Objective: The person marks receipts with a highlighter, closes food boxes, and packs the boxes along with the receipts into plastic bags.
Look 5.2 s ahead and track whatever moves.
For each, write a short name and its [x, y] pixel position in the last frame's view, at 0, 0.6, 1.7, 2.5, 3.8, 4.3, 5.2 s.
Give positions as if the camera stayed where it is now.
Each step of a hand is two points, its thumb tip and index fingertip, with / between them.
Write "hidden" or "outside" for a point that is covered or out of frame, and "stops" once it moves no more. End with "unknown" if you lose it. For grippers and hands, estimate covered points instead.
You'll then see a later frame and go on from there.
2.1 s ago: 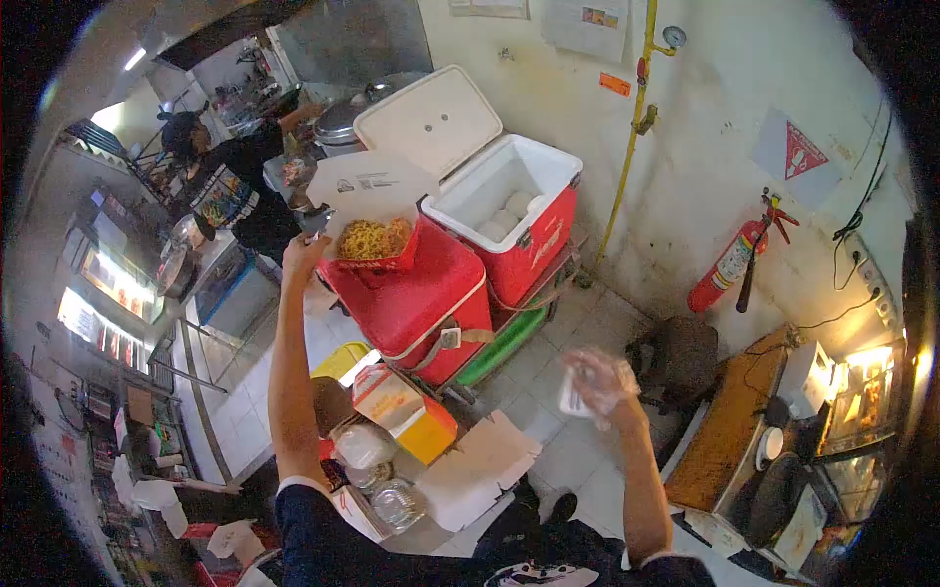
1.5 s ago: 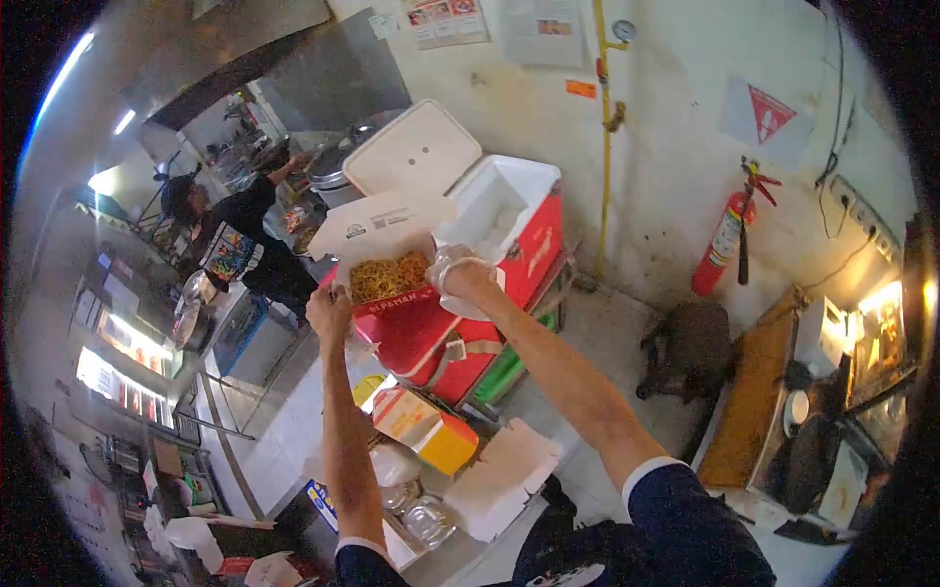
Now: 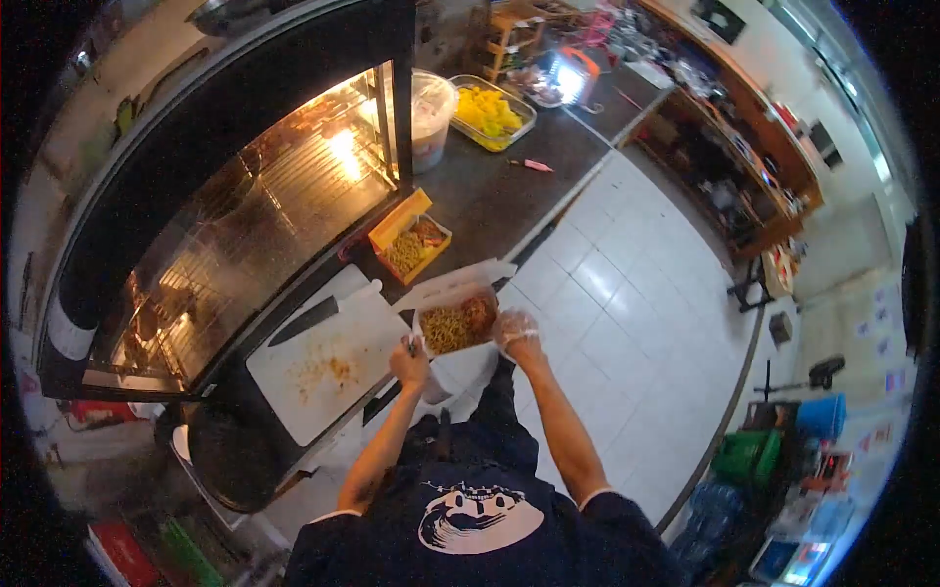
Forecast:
red and white noodle box: [457, 318] [502, 209] stops
yellow and white food box: [411, 241] [411, 241] [411, 241] [411, 241] [411, 241] [411, 241] [502, 208]
white printed receipt: hidden [553, 176] [415, 260] [148, 264] [92, 263] hidden hidden
white printed receipt: hidden hidden hidden [46, 339] [67, 333] [387, 350] [501, 264]
left hand: [416, 335]/[410, 338] [488, 217]/[477, 220] [396, 245]/[372, 247] [99, 257]/[72, 260] [68, 351]/[53, 356] [373, 322]/[367, 329] [487, 228]/[482, 234]
right hand: [496, 325]/[502, 325] [565, 167]/[552, 167] [440, 237]/[431, 237] [196, 257]/[199, 249] [274, 331]/[283, 329] [454, 234]/[464, 235] [545, 211]/[544, 212]

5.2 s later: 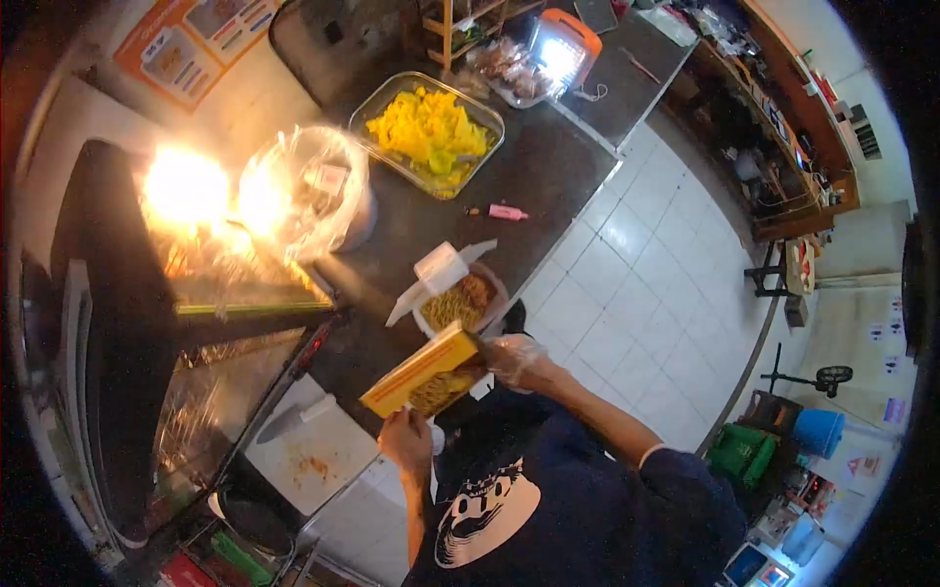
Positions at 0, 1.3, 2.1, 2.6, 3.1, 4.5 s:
yellow and white food box: [430, 376] [590, 122] [585, 126] [568, 150] [564, 151] [609, 95]
white printed receipt: [435, 437] [588, 140] [594, 128] [581, 175] [565, 186] [514, 239]
left hand: [412, 408]/[408, 414] [605, 158]/[560, 129] [619, 159]/[562, 131] [601, 200]/[543, 174] [581, 206]/[529, 180] [674, 178]/[655, 155]
right hand: [491, 363]/[491, 359] [605, 145]/[590, 141] [620, 141]/[603, 135] [565, 150]/[557, 150] [562, 158]/[552, 155] [617, 96]/[571, 95]

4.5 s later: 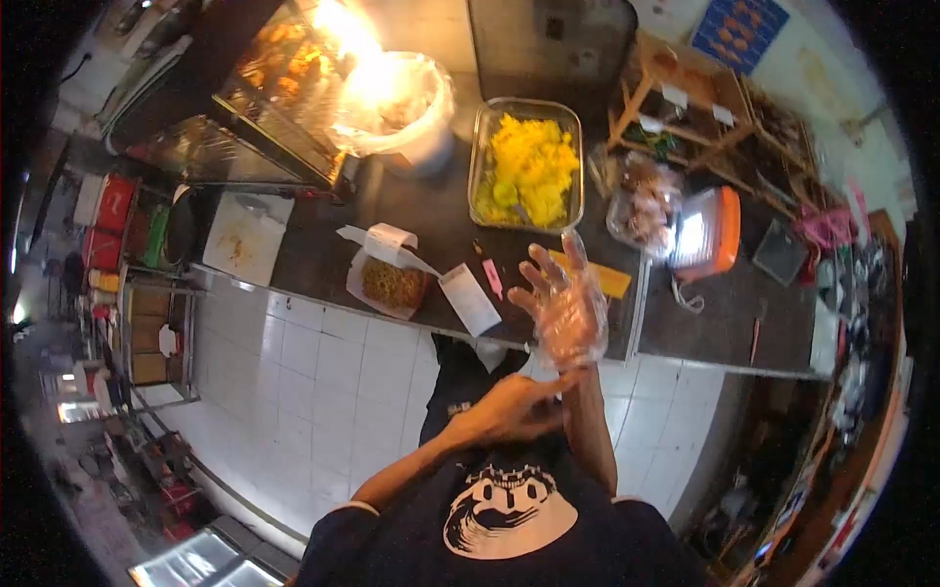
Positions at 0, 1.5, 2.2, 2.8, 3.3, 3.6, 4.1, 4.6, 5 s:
yellow and white food box: [602, 280] [561, 285] [587, 289] stops
white printed receipt: [470, 298] [470, 298] [463, 316] [543, 259] [542, 245] [550, 237] [543, 227] [550, 262] [604, 317]
left hand: [562, 413]/[577, 377] [237, 243]/[248, 246] [457, 312]/[476, 311] [517, 190]/[548, 155] [521, 176]/[556, 133] [525, 162]/[568, 122] [513, 148]/[556, 110] [538, 202]/[576, 195] [530, 302]/[533, 281]
right hand: [597, 285]/[575, 241] [559, 288]/[589, 257] [468, 331]/[475, 328] [577, 344]/[559, 334] [604, 338]/[586, 314] [631, 319]/[618, 297] [636, 300]/[623, 281] [665, 290]/[648, 278] [614, 322]/[609, 322]

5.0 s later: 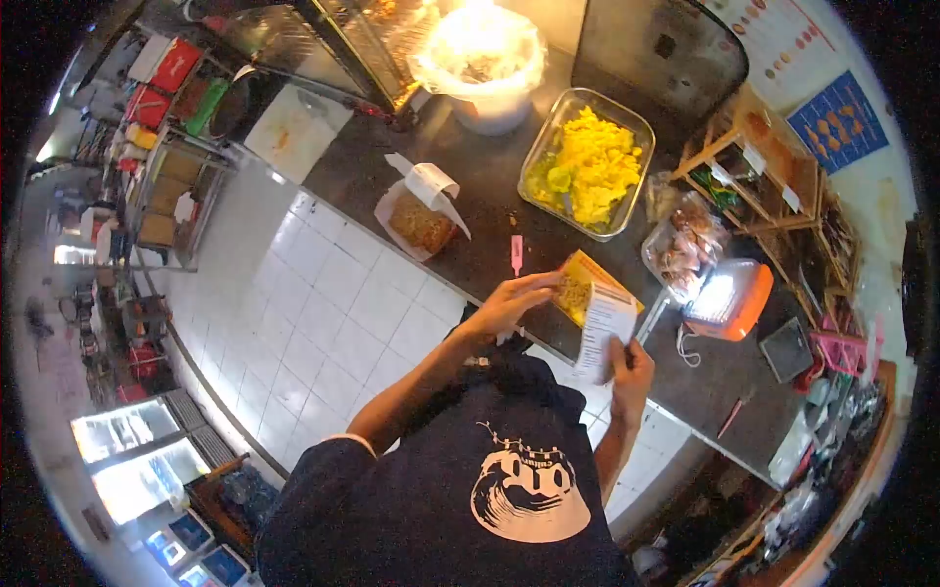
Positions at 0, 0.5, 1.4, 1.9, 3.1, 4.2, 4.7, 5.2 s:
white printed receipt: [605, 333] [631, 351] [582, 325] [506, 342] [658, 360] [635, 347] stops
pink highlighter: [517, 252] [517, 252] [517, 252] [517, 252] [517, 252] [518, 247] [572, 380] [638, 430]
left hand: [543, 291]/[554, 273] [435, 297]/[411, 261] [522, 348]/[538, 328] [472, 315]/[492, 283] [472, 339]/[489, 327] [523, 259]/[505, 254] [559, 391]/[561, 382] [632, 382]/[652, 369]
right hand: [613, 343]/[608, 341] [640, 363]/[635, 361] [585, 343]/[583, 341] [514, 367]/[518, 371] [650, 382]/[651, 378] [552, 368]/[555, 365] [582, 380]/[576, 380] [648, 425]/[639, 425]

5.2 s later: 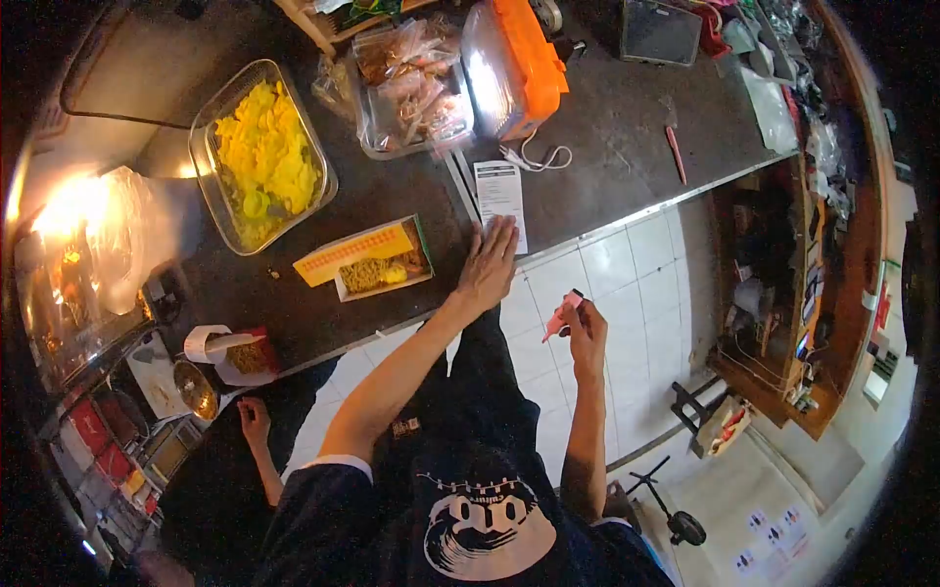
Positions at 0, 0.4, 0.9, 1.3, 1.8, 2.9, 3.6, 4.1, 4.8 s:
pink highlighter: [561, 316] [523, 245] [528, 233] [530, 230] [518, 231] [516, 231] [512, 235] [498, 231] [548, 200]
left hand: [512, 265]/[515, 230] [493, 239]/[495, 208] [505, 241]/[494, 201] [506, 241]/[493, 200] [502, 244]/[493, 201] [505, 242]/[494, 201] [508, 244]/[497, 201] [506, 245]/[496, 202] [380, 337]/[375, 330]
right hand: [568, 300]/[562, 304] [524, 242]/[529, 244] [530, 231]/[531, 231] [527, 227]/[537, 221] [519, 229]/[524, 219] [516, 236]/[521, 220] [520, 242]/[518, 234] [505, 243]/[500, 231] [460, 282]/[480, 254]

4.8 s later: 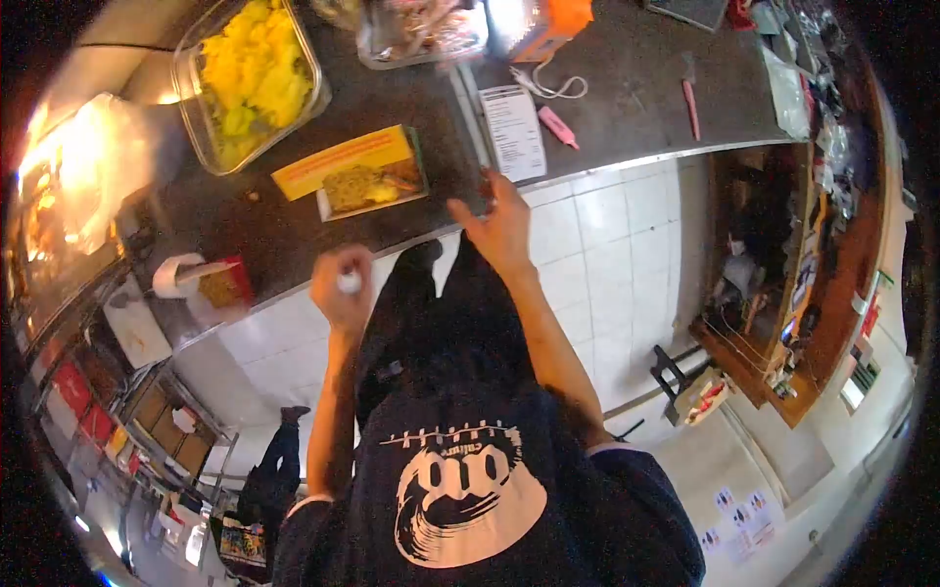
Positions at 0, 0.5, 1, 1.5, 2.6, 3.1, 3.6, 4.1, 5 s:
yellow and white food box: [360, 176] [361, 156] [370, 183] [370, 186] [373, 185] [385, 208] [416, 189] [400, 256] [358, 264]
left hand: [365, 258]/[359, 248] [297, 173]/[279, 154] [319, 217]/[309, 185] [312, 211]/[310, 183] [335, 215]/[326, 202] [342, 216]/[356, 206] [403, 190]/[406, 172] [407, 274]/[404, 248] [337, 297]/[338, 267]
right hand: [460, 198]/[484, 169] [399, 132]/[411, 87] [437, 199]/[418, 161] [442, 201]/[423, 159] [418, 195]/[435, 176] [428, 211]/[437, 185] [615, 57]/[620, 43] outside [640, 52]/[642, 65]

